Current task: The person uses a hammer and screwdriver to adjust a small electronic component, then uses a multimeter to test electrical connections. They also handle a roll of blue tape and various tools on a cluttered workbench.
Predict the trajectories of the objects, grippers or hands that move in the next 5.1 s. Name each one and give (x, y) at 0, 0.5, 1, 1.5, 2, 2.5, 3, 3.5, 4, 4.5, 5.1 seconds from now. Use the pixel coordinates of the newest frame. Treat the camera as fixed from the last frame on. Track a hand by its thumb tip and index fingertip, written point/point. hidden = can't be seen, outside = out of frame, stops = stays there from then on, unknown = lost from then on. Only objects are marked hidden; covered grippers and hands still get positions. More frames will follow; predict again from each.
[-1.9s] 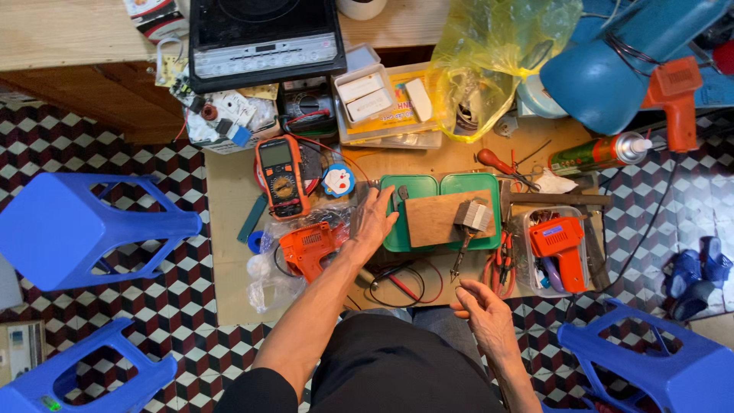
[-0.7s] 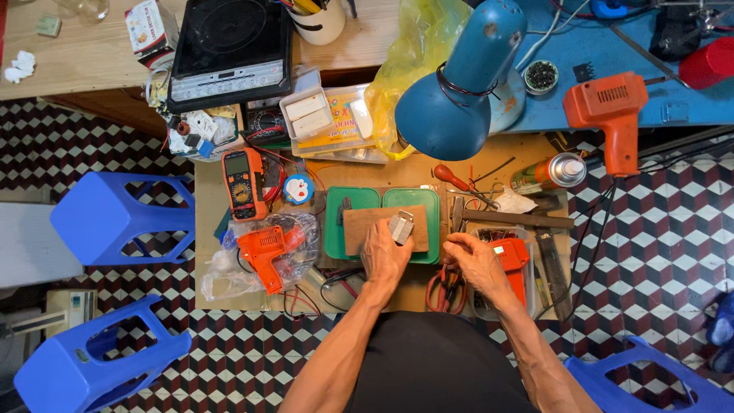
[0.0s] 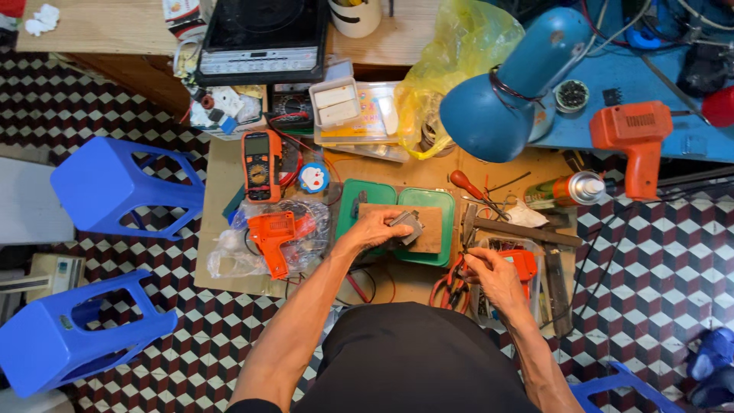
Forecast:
black analog multimeter: (290, 106) (290, 106) (290, 106) (290, 106) (290, 106) (290, 106) (290, 106) (296, 111) (295, 112) (297, 125) (301, 119)
orange soldering gun casing in clear plastic bag: (273, 232) (273, 232) (273, 232) (273, 232) (273, 232) (273, 232) (273, 232) (273, 232) (273, 232) (273, 232) (255, 225)
left hand: (410, 230)/(411, 220) (417, 231)/(416, 214) (374, 217)/(373, 202) (317, 199)/(310, 193) (305, 138)/(308, 141) (306, 122)/(318, 134) (302, 121)/(311, 133) (302, 124)/(308, 134) (300, 128)/(303, 137) (303, 148)/(310, 157) (267, 247)/(264, 239)
right hand: (469, 256)/(466, 251) (464, 259)/(462, 256) (450, 236)/(448, 231) (404, 239)/(404, 231) (365, 252)/(368, 247) (376, 266)/(382, 263) (379, 275)/(386, 270) (376, 278)/(385, 274) (391, 272)/(399, 266) (385, 265)/(391, 258) (307, 219)/(312, 214)

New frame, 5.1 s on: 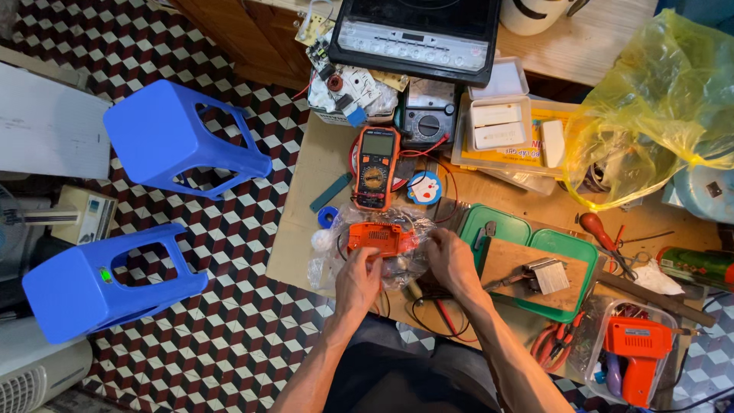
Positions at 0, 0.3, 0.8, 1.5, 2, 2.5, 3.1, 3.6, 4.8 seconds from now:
orange soldering gun casing in clear plastic bag: (378, 240) (350, 243) (359, 254) (366, 271) (355, 253) stops
red test probe with lead: (445, 315) (445, 315) (445, 315) (445, 315) (445, 315) (445, 315) (445, 315) hidden (501, 307)
left hand: (380, 262)/(375, 252) (382, 257)/(376, 242) (358, 252)/(347, 228) (350, 261)/(349, 241) (413, 209)/(406, 185) (431, 190)/(419, 180) (441, 163)/(456, 174) (421, 162)/(435, 175) (509, 342)/(512, 389)
right hand: (430, 241)/(431, 235) (415, 234)/(422, 221) (398, 261)/(398, 254) (435, 239)/(433, 236) (474, 209)/(472, 188) (516, 217)/(506, 198) (516, 195)/(517, 169) (465, 281)/(442, 295) outside

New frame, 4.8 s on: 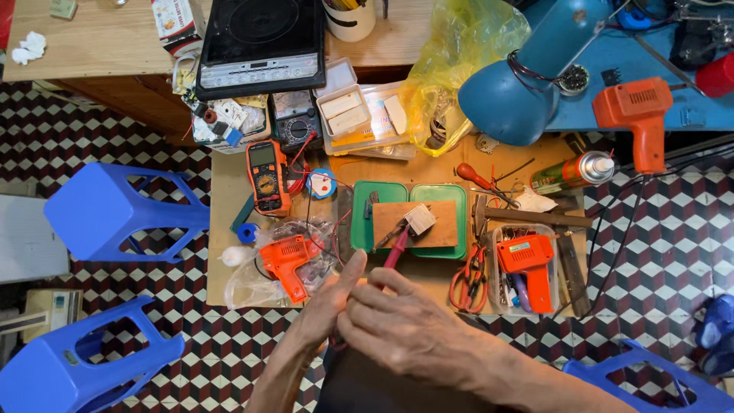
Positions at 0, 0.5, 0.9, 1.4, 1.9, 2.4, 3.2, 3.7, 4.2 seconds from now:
red test probe with lead: (397, 249) (478, 265) (481, 231) (466, 250) (459, 236) (459, 228) stops
black test probe with lead: hidden (328, 243) (359, 272) (346, 236) (335, 250) (328, 256) (334, 257) (340, 244) (343, 232)
left hand: (352, 253)/(373, 293) (348, 248)/(342, 239) (361, 250)/(367, 235) (369, 233)/(370, 222) (356, 241)/(355, 236) (345, 249)/(346, 245) (358, 253)/(354, 251) (358, 247)/(353, 245) (358, 239)/(355, 238)
right hand: (371, 337)/(349, 311) (468, 321)/(454, 294) (495, 245)/(493, 230) (454, 241)/(453, 229) (439, 232)/(438, 220) (437, 222)/(438, 213) stops

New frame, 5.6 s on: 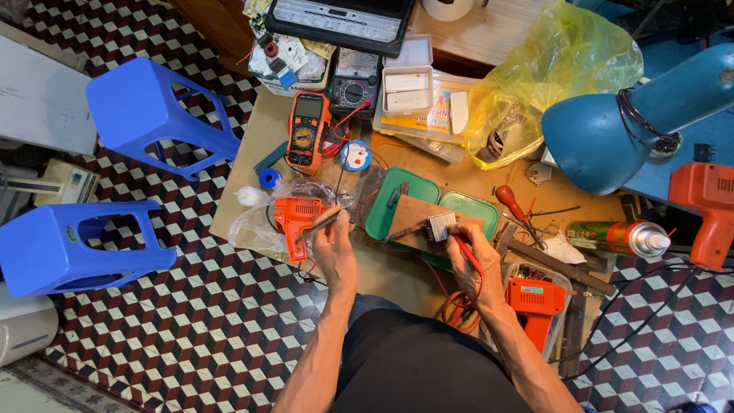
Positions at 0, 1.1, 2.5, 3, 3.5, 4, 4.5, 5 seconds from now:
red test probe with lead: (467, 252) (467, 253) (469, 253) (459, 255) (445, 255) stops
black test probe with lead: (325, 221) (392, 230) stops
left hand: (350, 217)/(349, 210) (409, 231)/(405, 227) (403, 235)/(398, 230) stops
right hand: (450, 240)/(453, 231) (450, 240)/(454, 230) (452, 243)/(455, 234) (440, 245)/(442, 234) (429, 245)/(432, 234) stops

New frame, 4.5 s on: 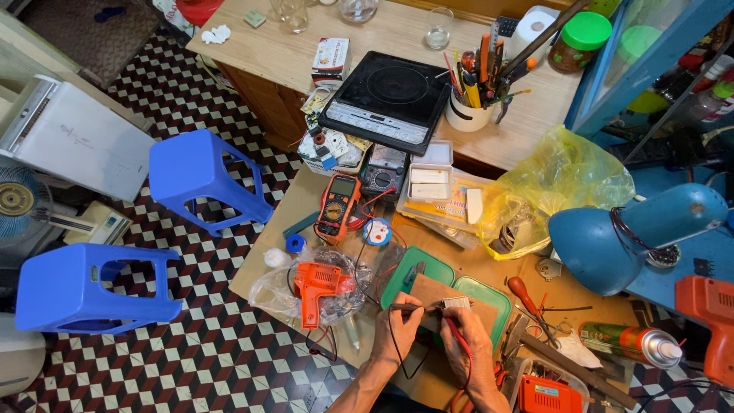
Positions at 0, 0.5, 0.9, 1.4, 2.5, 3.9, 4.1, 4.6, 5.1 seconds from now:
red test probe with lead: (456, 334) (461, 335) (455, 331) (456, 324) (474, 345) (480, 343) (484, 346) (473, 391) (476, 374)
black test probe with lead: (406, 306) (406, 306) (406, 305) (407, 298) (404, 309) (411, 310) (409, 311) (382, 348) (428, 296)
left hand: (420, 308)/(415, 305) (420, 307)/(416, 304) (421, 306)/(416, 303) (421, 298)/(416, 296) (423, 310)/(419, 307) (426, 311)/(423, 308) (425, 312)/(422, 309) (399, 348)/(399, 339) (444, 304)/(444, 298)
right hand: (444, 325)/(448, 312) (444, 322)/(447, 312) (439, 320)/(442, 311) (440, 314)/(443, 304) (467, 327)/(472, 320) (472, 328)/(476, 321) (474, 329)/(478, 323) (461, 374)/(465, 362) (468, 351)/(474, 338)

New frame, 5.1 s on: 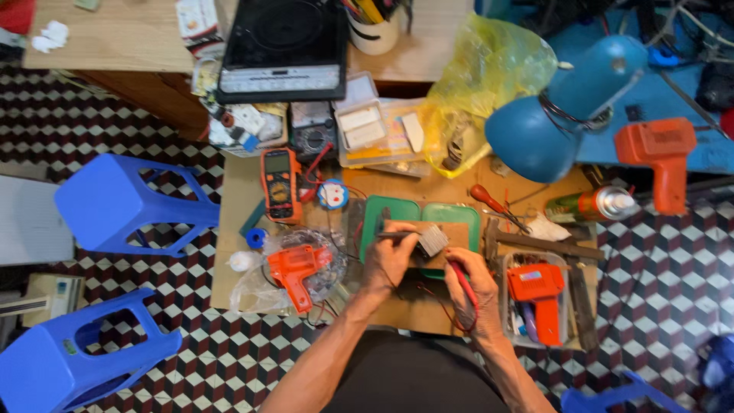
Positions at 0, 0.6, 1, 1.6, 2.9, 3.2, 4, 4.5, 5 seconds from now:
small metal transformer: (432, 240) (425, 236) (417, 241) (413, 245) (433, 248) (433, 248) (432, 259) (431, 254) (439, 248)
red test probe with lead: (463, 282) (451, 269) (404, 305) (394, 305) stops
black test probe with lead: (396, 234) (400, 236) (280, 244) (265, 263) (278, 269) (284, 268) (282, 280) stops
left hand: (412, 236)/(410, 231) (409, 240)/(406, 237) (278, 251)/(276, 252) (356, 268)/(360, 264) (264, 259)/(258, 255) (277, 258)/(272, 255) (421, 270)/(442, 249) (424, 269)/(440, 246) (371, 305)/(370, 305)
right hand: (448, 271)/(450, 257) (431, 259)/(435, 252) (399, 312)/(403, 293) (421, 260)/(408, 225) (369, 309)/(377, 287) (378, 313)/(385, 290) (432, 353)/(443, 337) (442, 331)/(453, 316) (419, 330)/(426, 314)

